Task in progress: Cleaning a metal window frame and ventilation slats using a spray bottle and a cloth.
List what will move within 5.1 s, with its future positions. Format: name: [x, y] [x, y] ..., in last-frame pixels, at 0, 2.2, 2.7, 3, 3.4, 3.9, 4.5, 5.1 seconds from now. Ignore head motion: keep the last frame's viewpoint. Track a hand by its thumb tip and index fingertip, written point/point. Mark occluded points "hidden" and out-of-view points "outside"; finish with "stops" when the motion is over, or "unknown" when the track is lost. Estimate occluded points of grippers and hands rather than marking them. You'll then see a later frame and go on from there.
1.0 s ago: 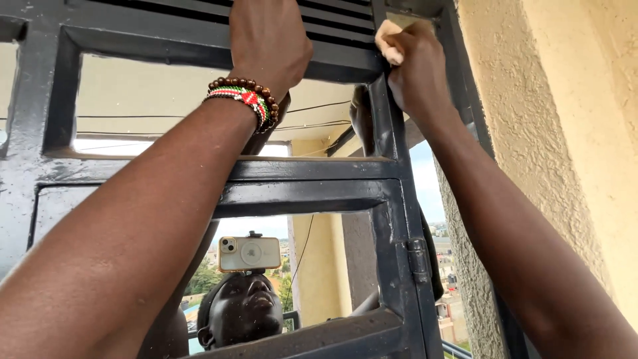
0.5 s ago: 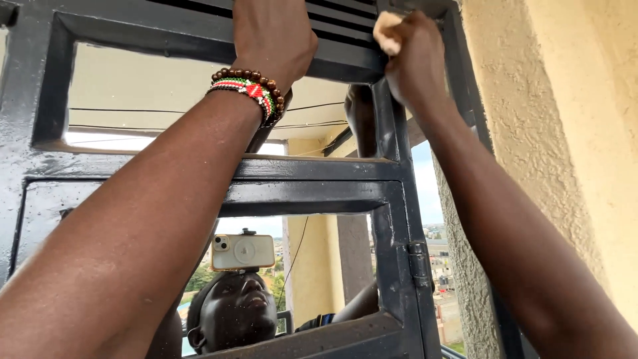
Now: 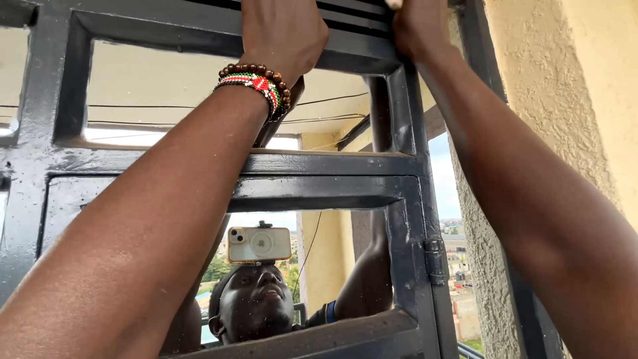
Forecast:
beige cloth: [394, 4] hidden [361, 10] outside outside [401, 9] [399, 33] [333, 24]
left hand: [305, 17]/[301, 27] [185, 12]/outside [196, 10]/outside [207, 11]/outside [223, 21]/[249, 3] [213, 10]/[222, 10] [234, 19]/[245, 13] [245, 19]/[253, 6]
right hand: [402, 5]/outside outside [370, 14]/[352, 9] unknown

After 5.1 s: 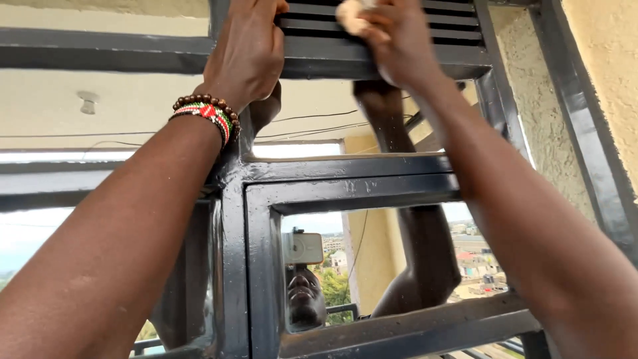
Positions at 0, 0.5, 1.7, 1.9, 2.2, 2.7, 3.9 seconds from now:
beige cloth: [352, 17] [342, 19] [382, 28] [408, 46] [409, 37] [219, 40] [272, 12]
left hand: [272, 25]/[278, 12] [254, 19]/outside [297, 40]/[308, 44] [297, 49]/[305, 55] [232, 36]/[244, 38] [178, 31]/[193, 22] [242, 36]/outside
right hand: [364, 29]/[365, 17] [359, 29]/[351, 16] [404, 27]/[400, 18] [431, 39]/[422, 44] [429, 36]/[420, 35] [240, 39]/[232, 31] [286, 16]/[289, 11]

